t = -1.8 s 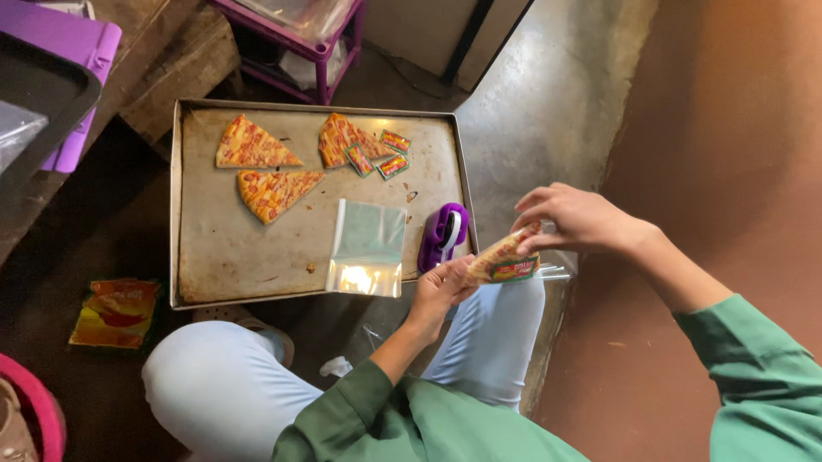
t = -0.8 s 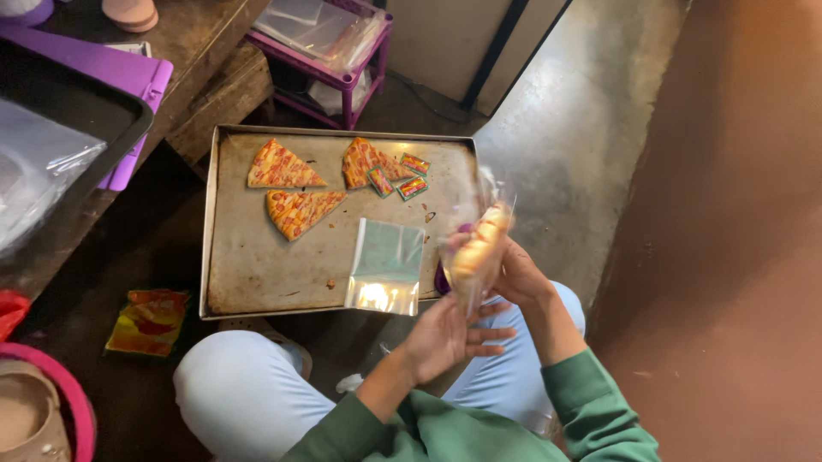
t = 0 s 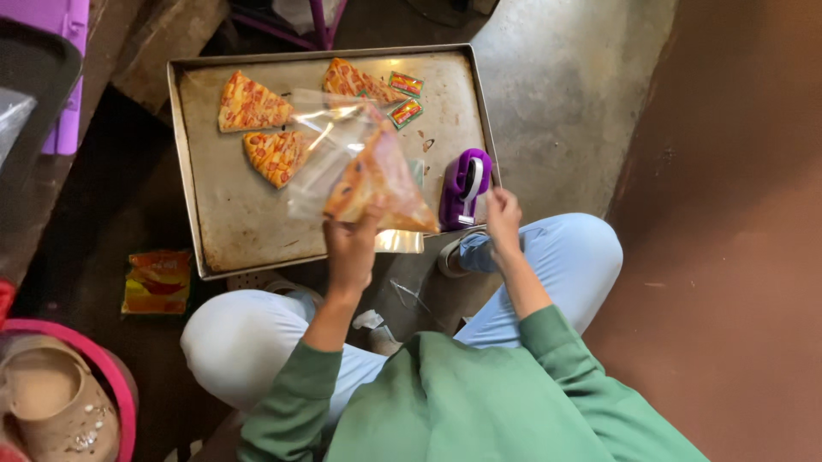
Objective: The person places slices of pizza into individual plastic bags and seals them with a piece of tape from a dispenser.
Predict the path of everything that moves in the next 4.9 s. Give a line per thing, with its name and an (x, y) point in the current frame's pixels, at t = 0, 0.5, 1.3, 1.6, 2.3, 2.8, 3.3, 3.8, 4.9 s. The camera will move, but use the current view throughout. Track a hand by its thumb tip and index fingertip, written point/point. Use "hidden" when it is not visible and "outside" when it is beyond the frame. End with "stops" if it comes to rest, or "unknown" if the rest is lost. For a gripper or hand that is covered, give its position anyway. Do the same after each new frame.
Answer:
pizza slice in clear plastic bag: (372, 186) (353, 199) (355, 202) (356, 198) (365, 201) (361, 210) (349, 218) (353, 216) (400, 270)
left hand: (383, 207)/(369, 190) (354, 215)/(330, 203) (356, 216)/(333, 210) (359, 225)/(339, 210) (371, 235)/(354, 217) (350, 233)/(332, 220) (342, 237)/(321, 230) (346, 234)/(331, 225) (395, 253)/(392, 206)
right hand: (483, 195)/(487, 196) (467, 222)/(467, 223) (457, 239)/(458, 246) (424, 241)/(422, 246) (387, 240)/(398, 253) (464, 218)/(466, 226) (469, 239)/(471, 247) (459, 250)/(460, 257) (417, 242)/(435, 224)

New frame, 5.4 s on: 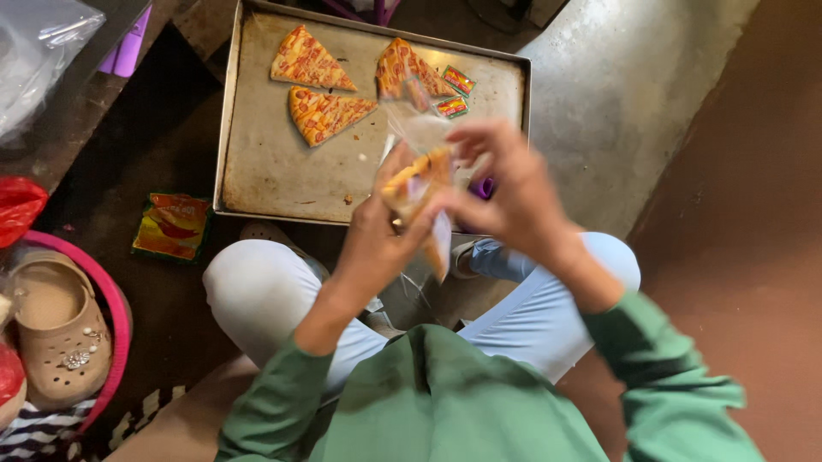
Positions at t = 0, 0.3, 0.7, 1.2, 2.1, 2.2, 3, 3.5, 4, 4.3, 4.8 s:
pizza slice in clear plastic bag: (421, 199) (448, 164) (492, 191) (499, 191) (500, 193) (500, 191) (504, 177) (527, 187) (636, 232) (666, 245) (671, 250)
left hand: (435, 219)/(407, 153) (470, 241)/(442, 163) (461, 180)/(463, 150) (450, 176)/(461, 166) (452, 181)/(449, 178) (454, 180)/(467, 180) (461, 167)/(469, 159) (485, 188)/(484, 167) (608, 225)/(597, 224) (649, 230)/(638, 234) (650, 239)/(635, 244)
right hand: (431, 204)/(454, 142) (452, 189)/(464, 145) (544, 169)/(551, 148) (582, 174)/(566, 179) (577, 175)/(580, 179) (575, 174)/(569, 182) (561, 175)/(574, 163) (583, 179)/(590, 177) (694, 241)/(681, 221) (699, 264)/(708, 256) (711, 276)/(711, 271)

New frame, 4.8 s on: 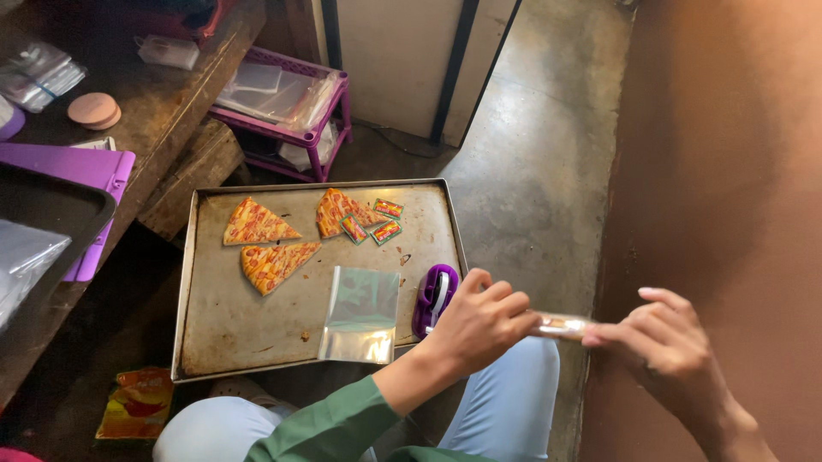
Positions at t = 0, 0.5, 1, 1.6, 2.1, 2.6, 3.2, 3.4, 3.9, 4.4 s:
pizza slice in clear plastic bag: (559, 327) (541, 355) (526, 350) (503, 343) (460, 355) (432, 424) (419, 447) (402, 407) (352, 382) (332, 390)
purple tape dispenser: (435, 299) (435, 299) (435, 299) (435, 299) (435, 299) (435, 299) (435, 299) (435, 299) (442, 302) (429, 254)
left hand: (539, 322)/(531, 328) (523, 384)/(496, 364) (498, 377)/(482, 376) (468, 335)/(468, 338) (458, 345)/(457, 342) (432, 372)/(454, 375) (416, 399)/(439, 390) (395, 379)/(410, 361) (332, 363)/(343, 346) (301, 374)/(318, 355)
right hand: (596, 344)/(594, 339) (578, 396)/(587, 395) (556, 396)/(583, 412) (505, 404)/(518, 401) (447, 350)/(445, 301) (434, 368)/(436, 363) (440, 404)/(430, 392) (454, 315)/(453, 315) (442, 327)/(441, 330) (434, 272)/(435, 273)

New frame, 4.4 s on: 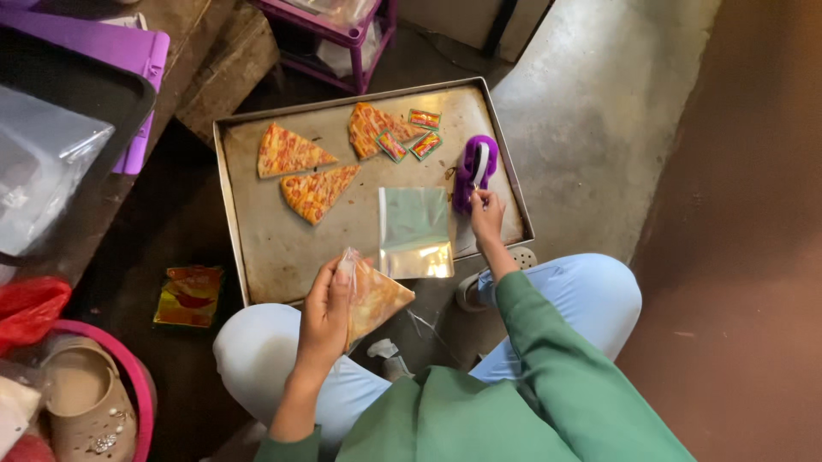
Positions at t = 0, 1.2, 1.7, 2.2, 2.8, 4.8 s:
pizza slice in clear plastic bag: (372, 298) (381, 260) (385, 247) (397, 263) (398, 272) (399, 294)
left hand: (343, 280)/(358, 264) (373, 250)/(375, 231) (389, 252)/(387, 228) (390, 255)/(371, 218) (353, 264)/(372, 242) (367, 276)/(379, 261)
right hand: (475, 194)/(475, 195) (454, 222)/(450, 227) (394, 238)/(399, 260) (403, 270)/(410, 237) (424, 233)/(419, 240) (166, 415)/(188, 404)

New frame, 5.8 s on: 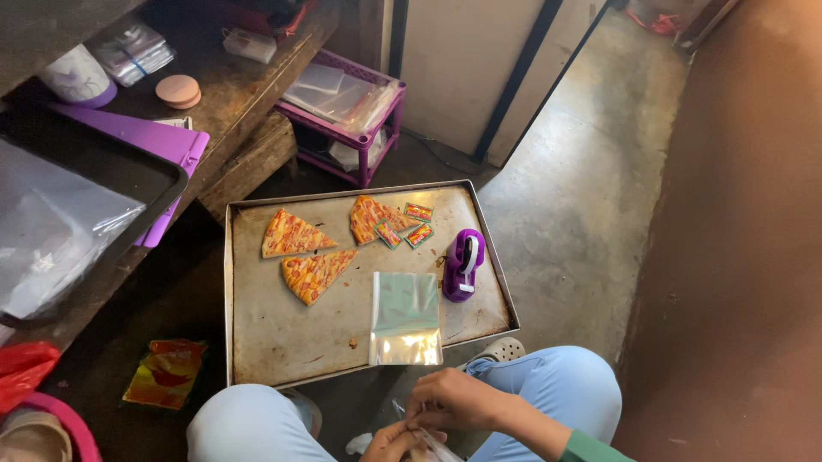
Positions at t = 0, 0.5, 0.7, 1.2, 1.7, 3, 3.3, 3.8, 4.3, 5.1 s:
pizza slice in clear plastic bag: (428, 449) (433, 455) (423, 454) (387, 380) (370, 380) (367, 369) (374, 348) (374, 337) (374, 338) (342, 348)
right hand: (417, 430)/(415, 431) (427, 435)/(423, 441) (428, 425)/(419, 423) (469, 300)/(473, 305) (474, 287)/(468, 289) (455, 314)/(459, 323) (394, 338)/(395, 346) (373, 340)/(397, 344) (373, 348)/(406, 352) (419, 334)/(433, 350)

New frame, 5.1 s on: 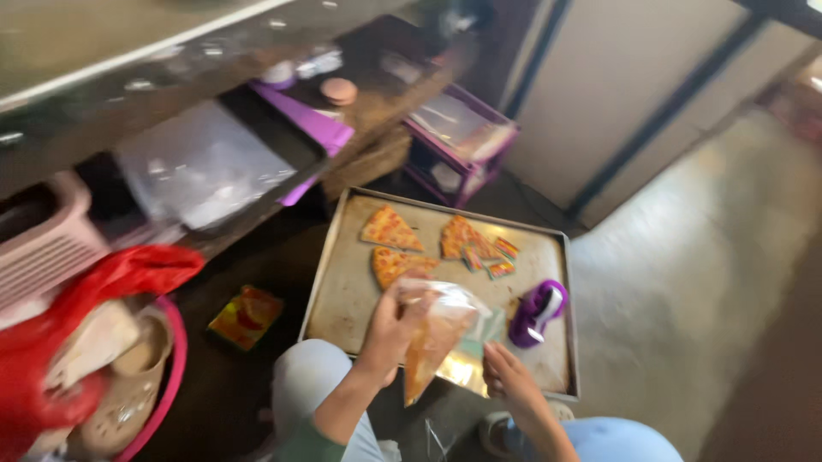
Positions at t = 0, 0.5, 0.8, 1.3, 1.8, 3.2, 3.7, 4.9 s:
pizza slice in clear plastic bag: (434, 331) (218, 12) hidden hidden hidden hidden hidden hidden
empty clear plastic bag: (473, 346) (473, 346) (473, 346) (469, 328) (466, 319) (479, 331) (481, 333) (483, 393)
left hand: (432, 304)/(426, 280) (172, 21)/(183, 26) (308, 136)/(290, 120) (404, 276)/(404, 247) (467, 357)/(477, 302) (461, 307)/(459, 302) (470, 320)/(473, 308) (495, 396)/(508, 393)

